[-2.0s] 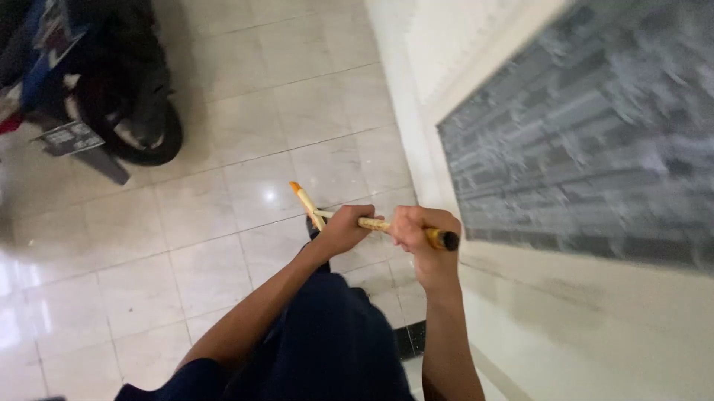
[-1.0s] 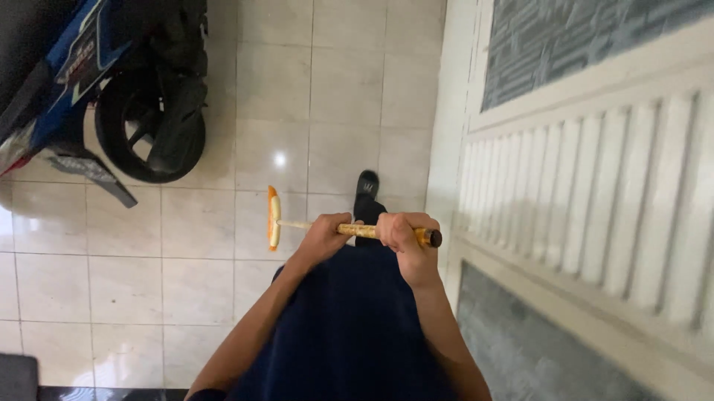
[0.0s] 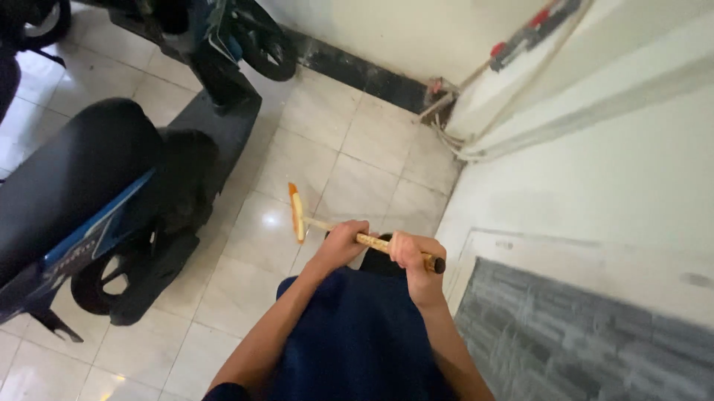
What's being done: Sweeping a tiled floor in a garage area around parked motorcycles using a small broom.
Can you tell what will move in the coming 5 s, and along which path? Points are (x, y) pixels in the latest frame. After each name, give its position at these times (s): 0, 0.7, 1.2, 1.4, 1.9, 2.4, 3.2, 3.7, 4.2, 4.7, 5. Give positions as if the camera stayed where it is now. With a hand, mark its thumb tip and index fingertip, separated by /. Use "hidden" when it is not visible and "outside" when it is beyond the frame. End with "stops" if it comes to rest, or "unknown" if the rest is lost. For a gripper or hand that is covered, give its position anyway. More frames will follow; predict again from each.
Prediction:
broom with orange bristles and yellow handle: (361, 238) outside (353, 96) (323, 144) (345, 60) (318, 165) (245, 176) (207, 239) (173, 205) (162, 304) (132, 384)
left hand: (374, 240)/(361, 242) (445, 25)/(439, 20) (385, 103)/(382, 99) (355, 137)/(351, 138) (377, 63)/(371, 62) (356, 145)/(352, 143) (278, 151)/(276, 156) (249, 201)/(247, 206) (220, 178)/(217, 181) (201, 265)/(202, 264) (180, 313)/(177, 314)
right hand: (402, 240)/(407, 270) outside (393, 34)/(400, 51) (363, 71)/(369, 81) outside/(371, 18) (345, 99)/(355, 116) (226, 152)/(258, 157) (224, 166)/(231, 179) (106, 168)/(148, 164) (114, 320)/(143, 304) outside/(113, 388)

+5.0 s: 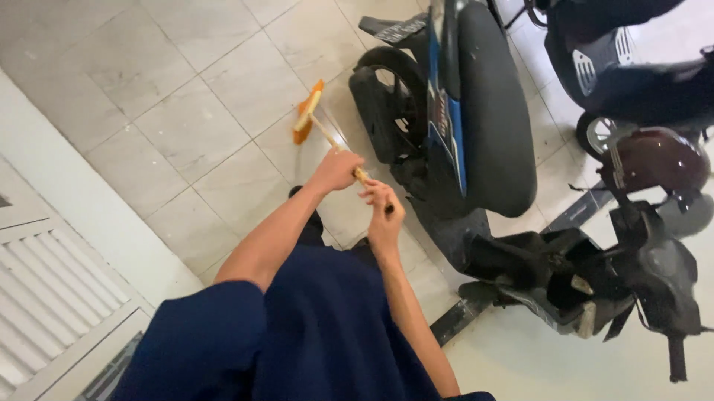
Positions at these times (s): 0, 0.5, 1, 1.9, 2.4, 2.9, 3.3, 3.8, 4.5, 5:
broom with orange bristles and yellow handle: (336, 147) (217, 194) (218, 183) outside (80, 118) outside outside outside outside outside
left hand: (356, 176)/(356, 173) (275, 177)/(260, 194) (254, 162)/(249, 163) outside/(224, 17) (150, 120)/(141, 120) (193, 31)/(192, 36) outside outside outside outside
right hand: (380, 187)/(367, 206) (250, 149)/(267, 183) (228, 131)/(229, 148) outside (63, 57)/(72, 79) (47, 9)/(77, 25) outside outside outside outside

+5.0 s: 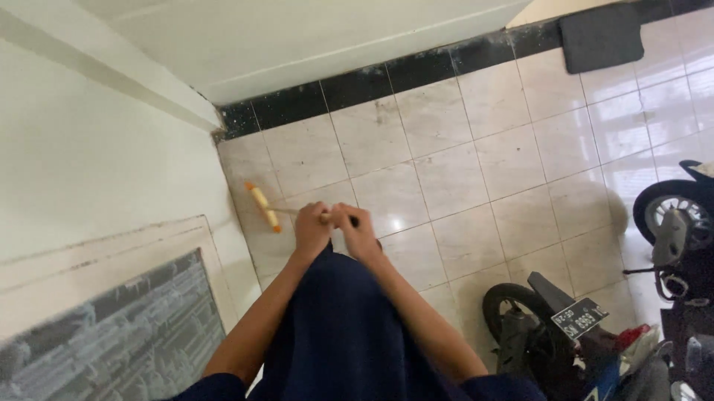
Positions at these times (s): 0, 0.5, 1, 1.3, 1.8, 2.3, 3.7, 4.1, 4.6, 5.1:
broom with orange bristles and yellow handle: (299, 213) (368, 174) (310, 167) (274, 161) (387, 87) (296, 94) (274, 50) (346, 1) outside (346, 12)
left hand: (332, 218)/(325, 219) (380, 185)/(372, 188) (355, 186)/(342, 187) (319, 168)/(310, 170) (399, 125)/(396, 116) (333, 107)/(323, 118) (311, 65)/(306, 67) (368, 21)/(372, 35) (317, 32)/(316, 54) (379, 51)/(372, 55)
right hand: (335, 208)/(334, 227) (335, 184)/(338, 196) (332, 156)/(338, 193) (319, 141)/(314, 162) (366, 78)/(376, 101) (331, 61)/(345, 80) (304, 6)/(311, 26) outside/(325, 4) outside outside

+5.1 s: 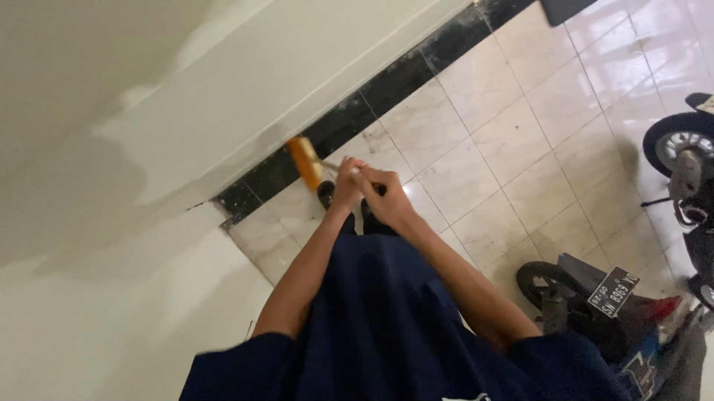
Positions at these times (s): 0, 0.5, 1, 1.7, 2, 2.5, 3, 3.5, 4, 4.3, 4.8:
broom with orange bristles and yellow handle: (335, 168) (402, 160) (417, 168) (559, 128) (480, 156) (565, 150) (555, 356) outside outside outside outside
left hand: (373, 169)/(366, 169) (425, 181)/(404, 187) (422, 164)/(421, 165) (563, 129)/(550, 136) (484, 151)/(483, 152) (576, 129)/(565, 131) (530, 317)/(515, 309) (552, 357)/(552, 350) (576, 345)/(568, 335) (576, 374)/(570, 364) outside
right hand: (356, 179)/(357, 189) (406, 205)/(426, 231) (470, 157)/(470, 170) (643, 115)/(637, 137) (542, 137)/(546, 150) (638, 141)/(647, 156) (641, 364)/(669, 355) outside outside outside outside

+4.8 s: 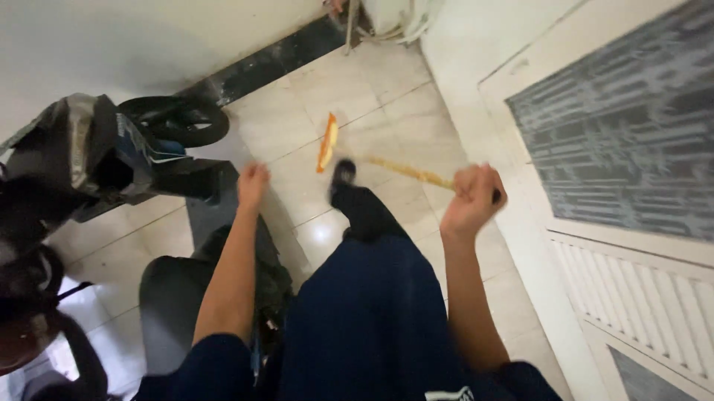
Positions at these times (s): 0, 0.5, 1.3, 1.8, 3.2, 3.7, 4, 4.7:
broom with orange bristles and yellow handle: (407, 170) (272, 57) (289, 26) (217, 35) (270, 15) outside (302, 56) (376, 78)
left hand: (262, 167)/(261, 165) (314, 99)/(309, 71) (327, 92)/(329, 80) (241, 65)/(249, 68) (290, 64)/(306, 63) (263, 58)/(266, 58) (323, 106)/(319, 105) (375, 127)/(376, 119)
right hand: (487, 167)/(478, 196) (296, 48)/(287, 55) outside/(281, 24) (223, 8)/(216, 19) outside outside (310, 64)/(295, 68) (414, 66)/(386, 81)

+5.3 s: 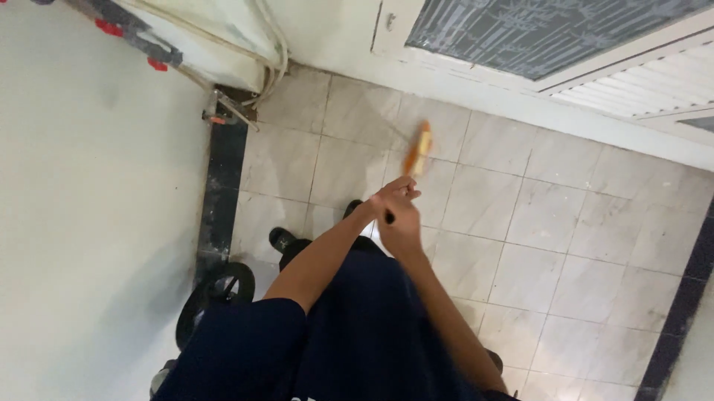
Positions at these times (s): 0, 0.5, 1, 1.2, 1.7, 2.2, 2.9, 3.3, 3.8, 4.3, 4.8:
broom with orange bristles and yellow handle: (407, 180) (354, 161) (315, 118) (384, 106) (366, 74) (383, 102) (341, 101) (299, 185) (223, 274) (217, 254) (223, 249)
left hand: (419, 191)/(414, 190) (392, 169)/(380, 167) (356, 143)/(356, 125) (432, 133)/(427, 128) (401, 110)/(398, 102) (415, 130)/(416, 117) (385, 115)/(372, 101) (329, 176)/(319, 181) (267, 249)/(259, 249) (269, 226)/(264, 222) (281, 219)/(274, 222)
right hand: (376, 198)/(379, 214) (402, 169)/(394, 193) (367, 113)/(362, 125) (440, 91)/(424, 119) (398, 35)/(401, 72) (373, 78)/(381, 113) (374, 65)/(398, 99) (329, 134)/(365, 153) (197, 279)/(223, 284) (172, 274)/(193, 291) (142, 297)/(169, 315)

